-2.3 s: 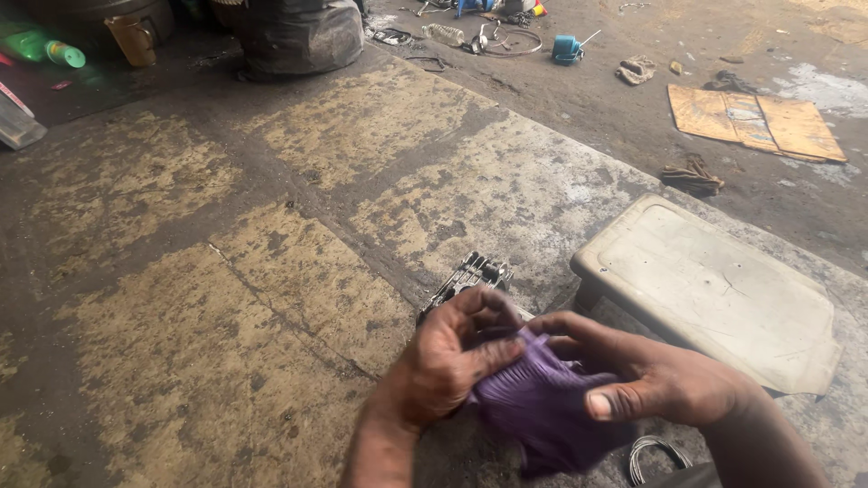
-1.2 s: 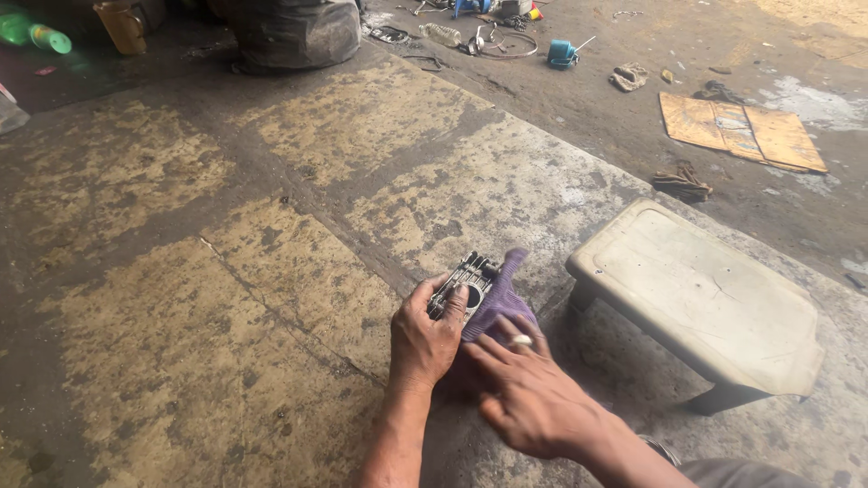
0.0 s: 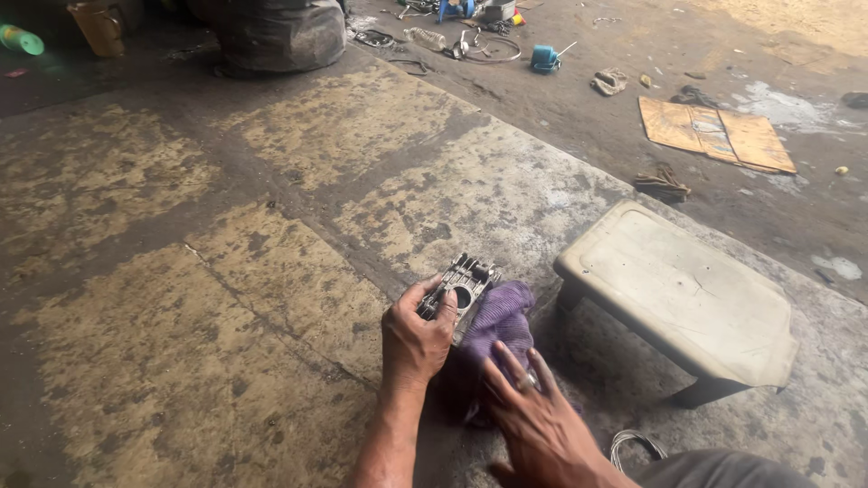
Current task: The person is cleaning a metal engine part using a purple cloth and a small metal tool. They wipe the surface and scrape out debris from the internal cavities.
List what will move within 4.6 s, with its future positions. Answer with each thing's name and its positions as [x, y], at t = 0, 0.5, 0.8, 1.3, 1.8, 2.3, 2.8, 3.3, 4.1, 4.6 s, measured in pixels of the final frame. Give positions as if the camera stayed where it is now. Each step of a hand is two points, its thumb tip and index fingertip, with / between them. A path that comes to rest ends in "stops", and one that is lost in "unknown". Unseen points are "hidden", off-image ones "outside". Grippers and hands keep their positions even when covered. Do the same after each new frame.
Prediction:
purple cloth: [499, 325] [515, 312] [555, 385] [555, 343] [541, 309] [519, 319] [519, 322] [524, 347] [610, 373] [640, 389]
metal engine cylinder head: [461, 301] [462, 299] [472, 319] [461, 299] [466, 317] [470, 291] [462, 295] [473, 314] [451, 327] [441, 322]
flat metal scraper blade: [557, 392] [557, 392] [557, 392] [557, 392] [557, 392] [557, 392] [557, 392] [557, 392] [557, 392] [544, 379]
left hand: [448, 291]/[437, 279] [448, 290]/[438, 275] [448, 290]/[436, 276] [451, 291]/[439, 279] [446, 295]/[437, 280] [448, 291]/[438, 276] [449, 287]/[439, 274] [469, 289]/[436, 271] [422, 322]/[425, 277] [438, 316]/[428, 272]
right hand: [488, 458]/[477, 366] [460, 370]/[448, 305] [580, 369]/[590, 374] [449, 383]/[458, 315] [567, 350]/[549, 315] [483, 428]/[466, 330] [474, 406]/[458, 331] [524, 356]/[504, 328] [618, 411]/[618, 401] [549, 393]/[570, 392]

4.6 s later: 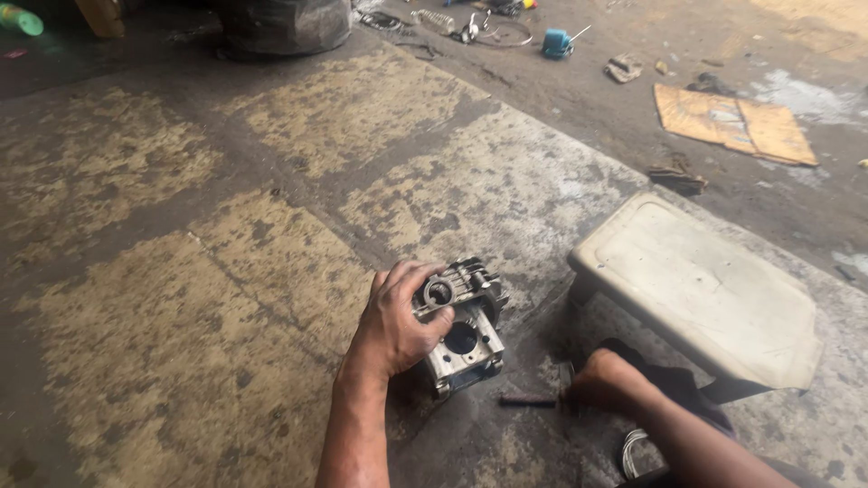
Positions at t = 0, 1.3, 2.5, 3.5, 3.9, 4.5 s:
flat metal scraper blade: [564, 382] [495, 291] [492, 302] [487, 310] [476, 319] [477, 338]
left hand: [449, 312]/[439, 268] [440, 288]/[448, 272] stops
right hand: [559, 391]/[580, 390] [505, 314]/[504, 313] [500, 319]/[496, 315] [491, 325]/[501, 335] [493, 329]/[502, 337] [491, 335]/[499, 350]

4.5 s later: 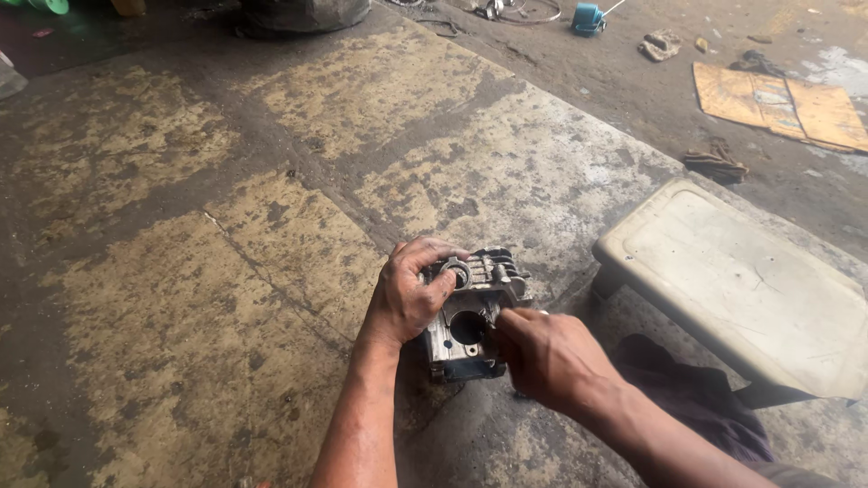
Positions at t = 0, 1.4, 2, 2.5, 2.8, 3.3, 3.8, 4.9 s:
metal engine cylinder head: [471, 313] [463, 294] [461, 293] [459, 291] [459, 290] [461, 294] stops
flat metal scraper blade: [488, 323] [516, 357] [509, 339] [499, 343] [490, 375] [508, 334] [491, 347] [494, 350]
left hand: [451, 275]/[461, 257] [467, 284]/[409, 265] [465, 280]/[406, 264] [467, 282]/[406, 269] [466, 280]/[404, 266] [468, 279]/[407, 264] [466, 281]/[405, 266] [464, 287]/[404, 270]
right hand: [504, 321]/[512, 336] [523, 370]/[524, 371] [520, 348]/[514, 356] [510, 343]/[511, 368] [508, 370]/[508, 383] [518, 348]/[512, 344] [510, 356]/[504, 354] [506, 365]/[499, 357]

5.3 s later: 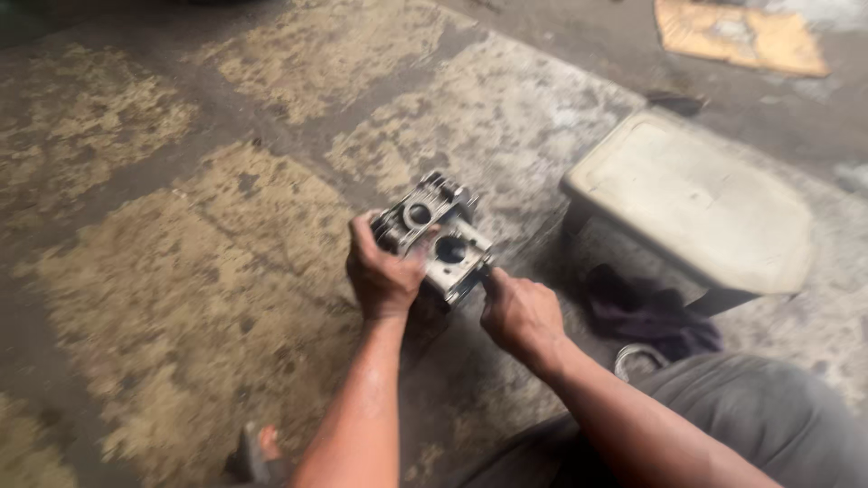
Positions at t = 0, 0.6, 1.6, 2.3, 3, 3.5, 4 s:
left hand: [436, 227]/[380, 219] [444, 220]/[384, 209] [450, 218]/[388, 208] [448, 219]/[388, 209] [447, 220]/[389, 208] stops
right hand: [492, 287]/[489, 281] [485, 291]/[488, 299] [491, 291]/[492, 299] [489, 288]/[490, 295] [484, 292]/[488, 299] [492, 282]/[497, 289] [493, 284]/[498, 296]

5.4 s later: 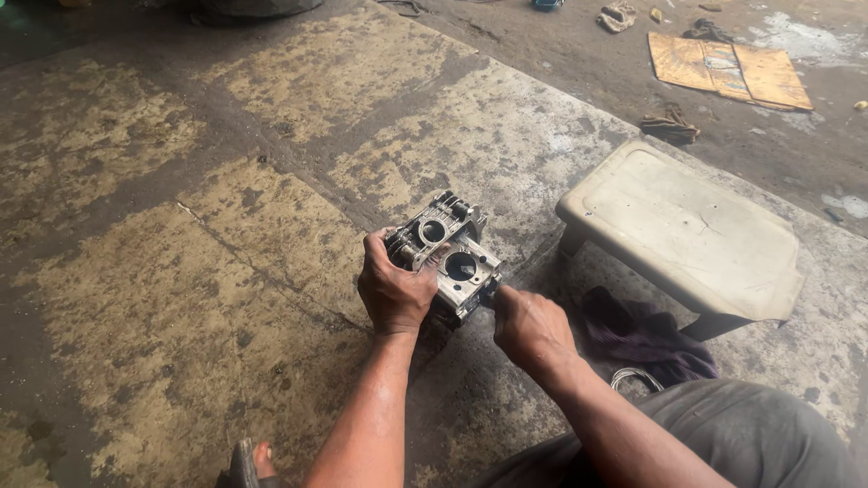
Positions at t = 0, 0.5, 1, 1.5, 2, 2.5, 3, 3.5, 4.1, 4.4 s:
flat metal scraper blade: [491, 293] [490, 299] [480, 310] [481, 311] [482, 307] [485, 323] [490, 295] [492, 295] [492, 295] [479, 309]
right hand: [501, 297]/[502, 312] [502, 304]/[503, 319] [498, 319]/[514, 329] [499, 309]/[503, 325] [490, 307]/[499, 330] [498, 315]/[498, 325] [497, 320]/[491, 308] [497, 305]/[495, 311] [497, 306]/[497, 316] [500, 309]/[500, 323]

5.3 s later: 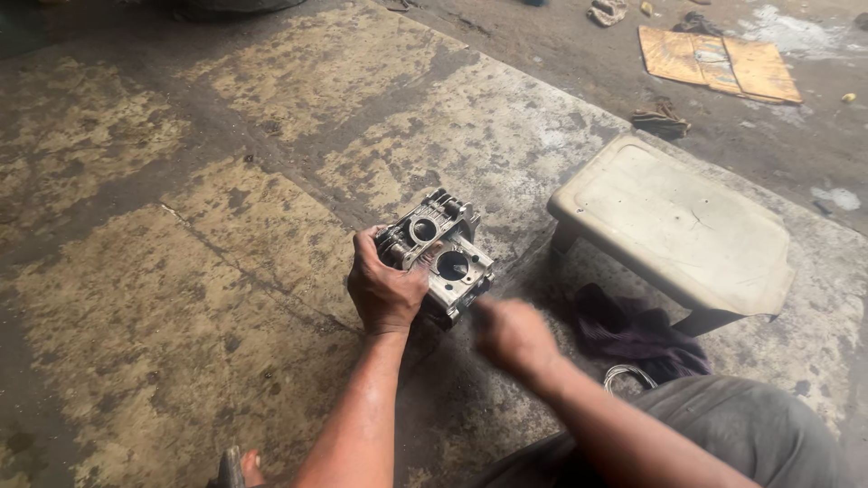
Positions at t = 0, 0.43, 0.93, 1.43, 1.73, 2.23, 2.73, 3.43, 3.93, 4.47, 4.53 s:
flat metal scraper blade: [477, 306] [488, 297] [473, 301] [474, 317] [481, 313] [458, 317] [463, 316] [457, 320] [455, 320] [461, 315] [469, 307]
right hand: [488, 309]/[496, 316] [485, 310]/[483, 310] [482, 313]/[483, 312] [485, 323]/[485, 321] [495, 314]/[491, 312] [467, 316]/[471, 316] [473, 319]/[472, 335] [462, 317]/[460, 337] [456, 317]/[447, 336] [460, 305]/[458, 333] [469, 302]/[469, 327]

